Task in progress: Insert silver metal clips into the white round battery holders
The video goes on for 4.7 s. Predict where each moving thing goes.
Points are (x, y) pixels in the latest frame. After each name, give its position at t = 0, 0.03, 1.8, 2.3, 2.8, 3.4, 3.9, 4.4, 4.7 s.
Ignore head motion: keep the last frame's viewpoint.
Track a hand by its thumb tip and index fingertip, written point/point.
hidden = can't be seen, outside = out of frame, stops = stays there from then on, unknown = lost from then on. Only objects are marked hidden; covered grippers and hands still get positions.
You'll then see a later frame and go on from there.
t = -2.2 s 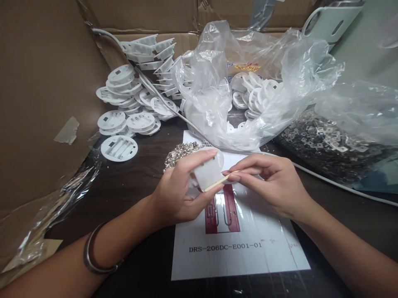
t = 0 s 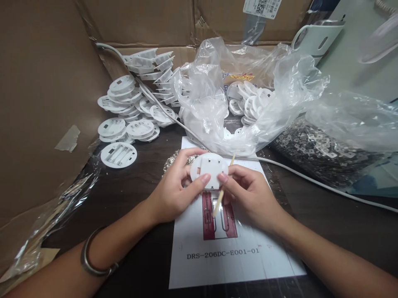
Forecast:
white round battery holder: (210, 171) (206, 168) (136, 134) (137, 125) stops
white round battery holder: hidden hidden hidden hidden hidden (238, 110) (194, 163) (173, 143) (181, 150)
thin wooden stick: (224, 186) (221, 180) (228, 180) (233, 173) (246, 134) (263, 83) (232, 129) (212, 157) (212, 157)
white round battery holder: (119, 155) (119, 155) hidden (109, 121) (108, 126) stops
left hand: (206, 175)/(205, 150) (203, 170)/(199, 146) (138, 135)/(127, 136) (130, 131)/(123, 124) (165, 132)/(161, 138) (185, 154)/(185, 143) (206, 179)/(189, 134) (192, 156)/(167, 127) (195, 163)/(177, 136)
right hand: (217, 176)/(216, 183) (218, 174)/(215, 179) (221, 177)/(222, 182) (227, 169)/(227, 170) (232, 137)/(227, 136) (236, 127)/(243, 121) (207, 155)/(199, 173) (204, 168)/(201, 168) (204, 167)/(204, 170)

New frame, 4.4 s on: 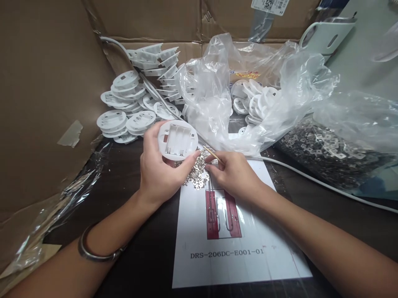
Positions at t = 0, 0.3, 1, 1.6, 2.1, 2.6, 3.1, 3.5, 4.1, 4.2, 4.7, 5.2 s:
white round battery holder: (178, 140) (185, 147) (188, 147) (201, 159) (206, 174) (209, 181) (209, 179) (209, 179) (211, 179) (211, 180) (209, 177) (208, 175)
thin wooden stick: (216, 156) (216, 156) (223, 162) (252, 160) (249, 156) (242, 160) (237, 163) (238, 163) (241, 163) (239, 162) (239, 161) (246, 163)
small silver metal clip: hidden hidden (206, 163) (219, 161) (218, 158) (215, 165) hidden hidden hidden hidden hidden hidden
left hand: (196, 154)/(172, 123) (199, 160)/(181, 133) (198, 161)/(186, 134) (209, 175)/(204, 149) (219, 197)/(209, 161) (220, 207)/(216, 165) (222, 205)/(212, 167) (223, 203)/(210, 170) (222, 203)/(212, 168) (223, 204)/(214, 168) (218, 200)/(213, 162) (214, 191)/(218, 163)
right hand: (208, 166)/(205, 166) (208, 165)/(208, 168) (211, 166)/(211, 168) (222, 161)/(225, 159) (220, 159)/(226, 166) (216, 163)/(222, 173) (215, 162)/(224, 173) (218, 166)/(220, 172) (218, 167)/(225, 173) (217, 167)/(225, 174) (219, 163)/(227, 171) (219, 166)/(227, 170)

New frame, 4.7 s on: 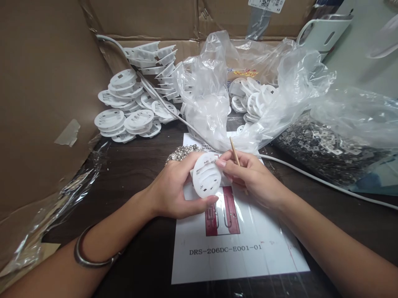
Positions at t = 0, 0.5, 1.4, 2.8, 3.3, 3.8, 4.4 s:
white round battery holder: (207, 175) (207, 173) (190, 173) (190, 173) (193, 171) (196, 170) (195, 173)
thin wooden stick: (236, 158) (244, 160) (242, 152) (240, 154) (246, 155) (249, 157) (279, 137)
left hand: (216, 197)/(211, 160) (212, 189)/(216, 160) (205, 166)/(208, 159) (205, 163)/(205, 163) (201, 157)/(204, 159) (201, 157)/(207, 157) (208, 166)/(209, 166)
right hand: (216, 160)/(224, 168) (217, 164)/(225, 168) (239, 144)/(233, 157) (227, 148)/(221, 158) (218, 159)/(228, 160) (222, 156)/(212, 160) (250, 134)/(241, 147)

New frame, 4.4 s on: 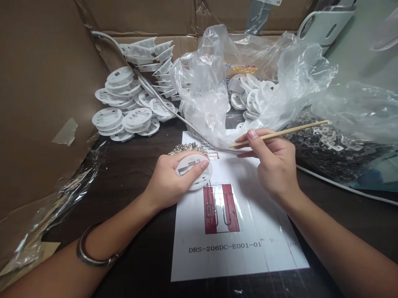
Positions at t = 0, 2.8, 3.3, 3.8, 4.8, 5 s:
thin wooden stick: (279, 133) (350, 102) (323, 119) (276, 148) (248, 181) (245, 183)
small silver metal clip: hidden hidden hidden (229, 158) (213, 172) (213, 171)
left hand: (207, 164)/(208, 164) (205, 154)/(210, 156) (205, 155)/(210, 157) (201, 153)/(207, 155) (203, 160)/(208, 166) (203, 161)/(205, 170)
right hand: (249, 130)/(241, 144) (366, 120)/(356, 120) unknown

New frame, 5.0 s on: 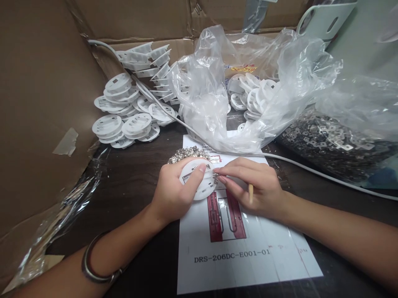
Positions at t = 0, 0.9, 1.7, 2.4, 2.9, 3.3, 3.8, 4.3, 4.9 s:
thin wooden stick: (251, 190) (255, 184) (265, 170) (252, 185) (258, 164) (258, 167) (256, 164) (256, 163) (253, 167)
left hand: (205, 167)/(208, 176) (214, 177)/(215, 171) (211, 173)/(211, 165) (207, 166)/(205, 161) (210, 170)/(209, 163) (211, 169)/(211, 163) stops
right hand: (223, 179)/(215, 175) (222, 179)/(218, 178) (235, 164)/(228, 173) (237, 164)/(226, 161) (228, 167)/(223, 164) (227, 169)/(219, 165) (225, 166)/(218, 165) (226, 166)/(217, 168) (223, 169)/(214, 167)

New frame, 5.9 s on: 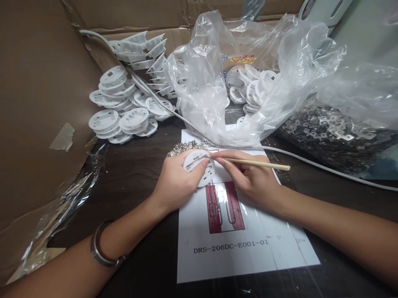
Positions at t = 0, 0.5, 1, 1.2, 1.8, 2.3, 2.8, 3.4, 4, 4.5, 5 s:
white round battery holder: (198, 168) (199, 169) (199, 169) (198, 168) (197, 167) (197, 167) (195, 165) (195, 165) (205, 165) (214, 163) (213, 165)
thin wooden stick: (250, 162) (249, 165) (252, 162) (256, 162) (254, 163) (251, 164) (254, 165) (268, 165) (252, 156) (260, 154) (262, 180)
left hand: (208, 161)/(209, 160) (207, 163)/(212, 159) (207, 162)/(209, 158) (207, 160)/(207, 158) (207, 160)/(207, 158) (206, 162)/(209, 156) (204, 159)/(203, 156) (202, 160)/(203, 153) (210, 163)/(213, 150) (224, 175)/(215, 151) (223, 173)/(209, 148)
right hand: (221, 162)/(209, 158) (220, 164)/(209, 158) (221, 161)/(212, 159) (222, 163)/(214, 160) (222, 164)/(211, 160) (220, 165)/(211, 160) (222, 167)/(211, 162) (233, 155)/(221, 151) (219, 157)/(214, 165) (225, 153)/(223, 163) (231, 169)/(226, 164)

